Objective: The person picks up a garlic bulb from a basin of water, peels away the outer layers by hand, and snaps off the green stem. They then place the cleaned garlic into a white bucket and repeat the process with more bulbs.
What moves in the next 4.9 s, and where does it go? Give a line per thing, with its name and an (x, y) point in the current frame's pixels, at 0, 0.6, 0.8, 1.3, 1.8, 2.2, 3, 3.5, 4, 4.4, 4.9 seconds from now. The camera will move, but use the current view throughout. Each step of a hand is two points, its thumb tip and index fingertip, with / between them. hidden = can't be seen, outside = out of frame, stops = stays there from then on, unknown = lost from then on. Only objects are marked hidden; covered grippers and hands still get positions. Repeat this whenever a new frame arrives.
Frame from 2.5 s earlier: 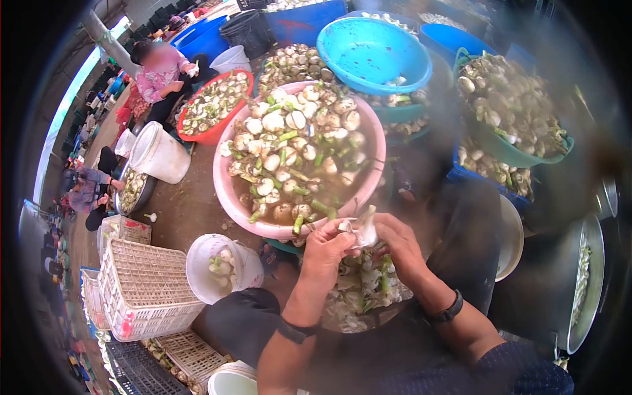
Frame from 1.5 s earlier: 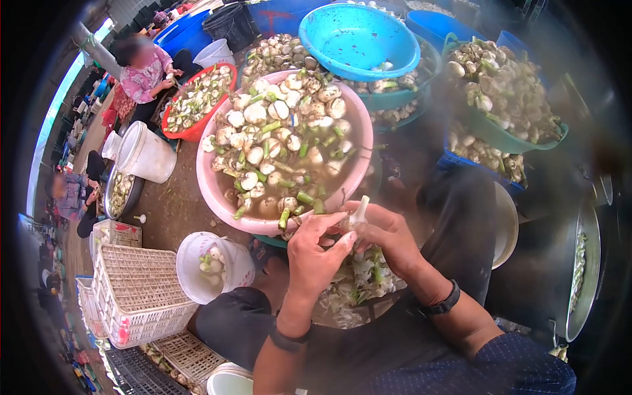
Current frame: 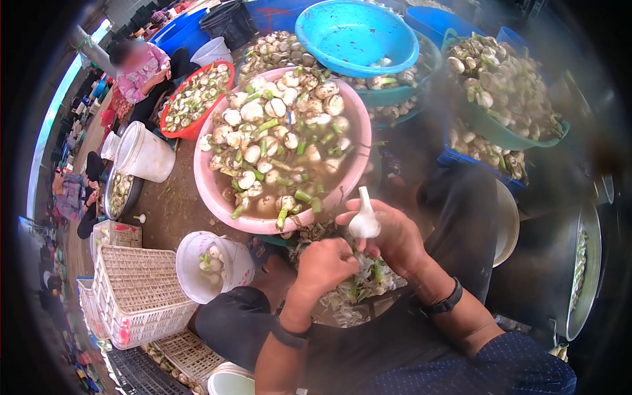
white garlic bulb with pale stem: (364, 221) (358, 239) (357, 245) (360, 223) (372, 225) (363, 226) (232, 236) (393, 154) hidden hidden hidden
left hand: (355, 262)/(346, 259) (337, 223)/(341, 209) (345, 231)/(345, 221) (338, 227)/(338, 217) (355, 237)/(352, 229) (335, 230)/(335, 224) (205, 247)/(203, 238) (361, 148)/(356, 140) (412, 144)/(408, 131) (296, 185)/(289, 170) (307, 183)/(303, 168)
right hand: (378, 212)/(350, 203) (363, 214)/(345, 222) (359, 216)/(345, 220) (375, 200)/(351, 207) (378, 200)/(357, 214) (371, 202)/(356, 222) (366, 207)/(370, 233) (353, 220)/(353, 232) (363, 235)/(355, 227) (347, 231)/(340, 226) (344, 231)/(336, 226)

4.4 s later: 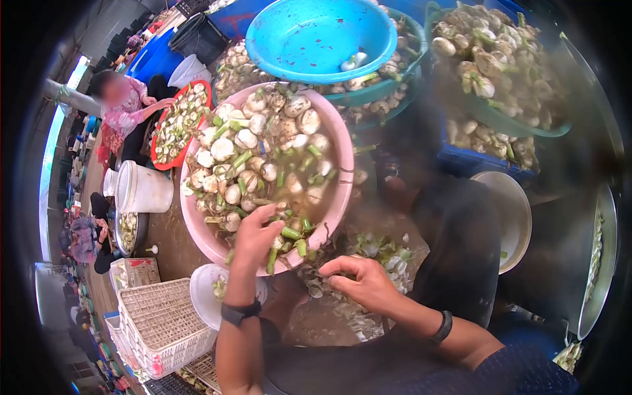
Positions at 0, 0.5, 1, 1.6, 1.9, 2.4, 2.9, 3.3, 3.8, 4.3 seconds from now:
garlic bulb with green stem: hidden (287, 223) (331, 274) (326, 284) (329, 282) (329, 283) (330, 286) (332, 281) (326, 282) (327, 283)
left hand: (280, 223)/(272, 205) (289, 222)/(284, 203) (312, 267)/(322, 259) (317, 280)/(319, 276) (320, 277)/(322, 274) (317, 280)/(325, 269) (314, 284)/(323, 281) (316, 277)/(309, 286) (310, 279)/(302, 284) (311, 280)/(303, 283)
right hand: (333, 275)/(326, 269) (329, 275)/(323, 269) (338, 294)/(329, 258) (329, 301)/(319, 267) (333, 300)/(322, 266) (338, 280)/(320, 255) (340, 276)/(315, 264) (345, 264)/(319, 282) (332, 287)/(321, 257) (332, 280)/(329, 270)

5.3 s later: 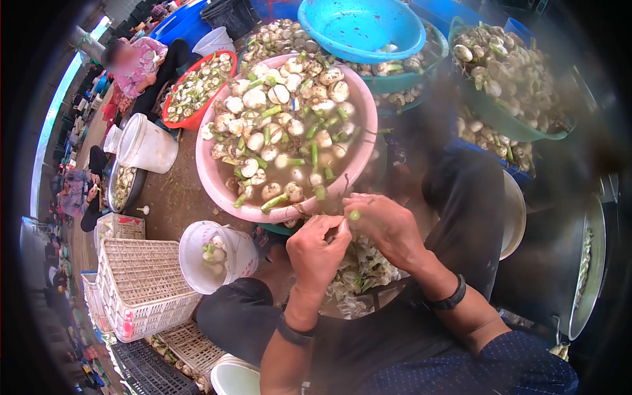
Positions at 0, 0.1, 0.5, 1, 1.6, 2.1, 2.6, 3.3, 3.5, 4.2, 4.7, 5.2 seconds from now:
garlic bulb with green stem: (352, 221) (353, 221) (359, 221) (376, 213) (377, 218) (374, 230) (377, 229) (375, 240) (377, 241) (373, 235) (385, 223) (391, 224)
garlic bulb with green stem: (293, 193) (293, 193) (293, 193) (295, 191) (343, 202) (357, 221) (359, 218) (357, 216) (354, 219) (342, 212) (355, 206) (344, 210)
left hand: (343, 223)/(341, 220) (340, 223)/(338, 224) (356, 254)/(358, 249) (295, 193)/(289, 178) (327, 213)/(328, 198) (342, 220)/(345, 210) (347, 214)/(350, 211) (346, 206)/(351, 201) (345, 208)/(349, 199) (320, 209)/(318, 209) (343, 215)/(338, 214) (318, 205)/(315, 212)
right hand: (355, 223)/(351, 207) (355, 225)/(349, 209) (377, 203)/(357, 197) (384, 193)/(370, 191) (356, 227)/(351, 187) (349, 239)/(355, 208) (348, 236)/(357, 205) (358, 218)/(356, 201) (365, 208)/(353, 208) (361, 208)/(358, 202) (357, 219)/(364, 210) (357, 223)/(359, 211)

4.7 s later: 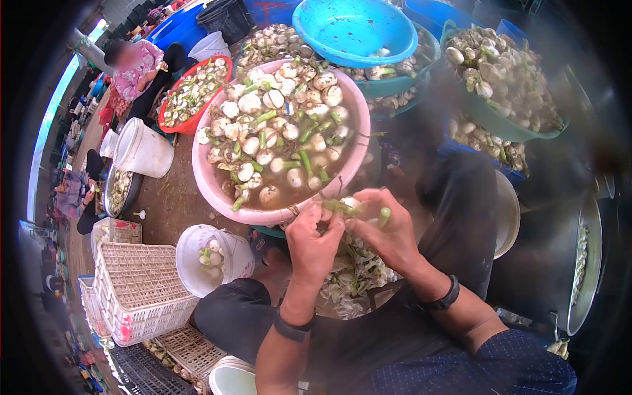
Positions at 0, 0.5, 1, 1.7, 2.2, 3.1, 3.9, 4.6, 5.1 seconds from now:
garlic bulb with green stem: (378, 223) (384, 224) (380, 223) (378, 226) (377, 225) (500, 181) hidden hidden hidden
garlic bulb with green stem: (349, 207) (338, 211) (345, 219) (348, 224) (352, 229) (489, 151) hidden hidden hidden
left hand: (337, 216)/(332, 215) (312, 207)/(309, 214) (339, 231)/(335, 224) (336, 228)/(334, 224) (337, 234)/(337, 237) (357, 235)/(352, 235) (360, 230)/(359, 231) (337, 240)/(334, 227) (306, 200)/(301, 187)
right hand: (351, 220)/(357, 211) (351, 223)/(353, 212) (370, 207)/(360, 201) (353, 224)/(353, 217) (368, 209)/(359, 205) (516, 151)/(502, 141) (589, 137)/(580, 134) (319, 154)/(307, 142) (312, 198)/(307, 171)

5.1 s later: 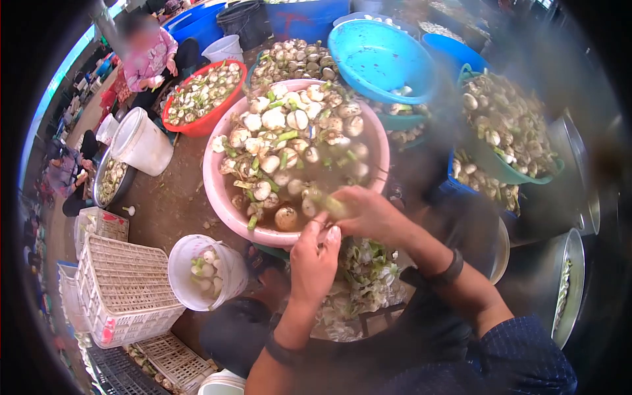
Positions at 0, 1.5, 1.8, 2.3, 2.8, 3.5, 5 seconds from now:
garlic bulb with green stem: (338, 208) (361, 256) (366, 248) (373, 245) (365, 247) (371, 261) (361, 231)
left hand: (333, 230)/(326, 216) (348, 238)/(355, 240) (347, 237)/(353, 239) (348, 244)/(349, 239) (349, 247)/(344, 251) (348, 251)/(342, 253) (350, 250)/(353, 234)
right hand: (337, 227)/(333, 200) (373, 244)/(353, 238) (381, 232)/(356, 237) (385, 228)/(354, 248) (364, 260)/(372, 239) (380, 245)/(380, 217) (393, 234)/(375, 237)

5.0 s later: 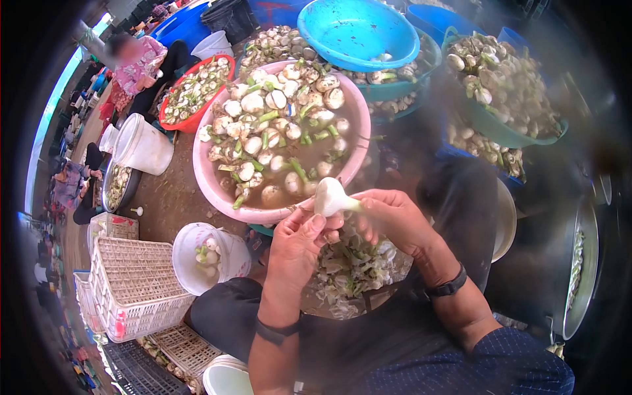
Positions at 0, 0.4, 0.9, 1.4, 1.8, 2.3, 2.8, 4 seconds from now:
garlic bulb with green stem: (332, 197) (336, 194) (562, 155) hidden hidden hidden hidden hidden
garlic bulb with green stem: hidden hidden hidden hidden hidden hidden (324, 190) (346, 218)
left hand: (319, 217)/(324, 201) (310, 212)/(315, 205) (299, 210)/(304, 200) (311, 208)/(316, 197) (307, 220)/(304, 200) (311, 219)/(314, 204) (319, 201)/(311, 172) (332, 209)/(339, 204)
right hand: (366, 199)/(349, 203) (366, 208)/(355, 230) (564, 178)/(553, 183) (535, 167)/(530, 181) (337, 165)/(333, 155) (329, 177)/(324, 171) (338, 182)/(336, 177) (343, 239)/(335, 200)

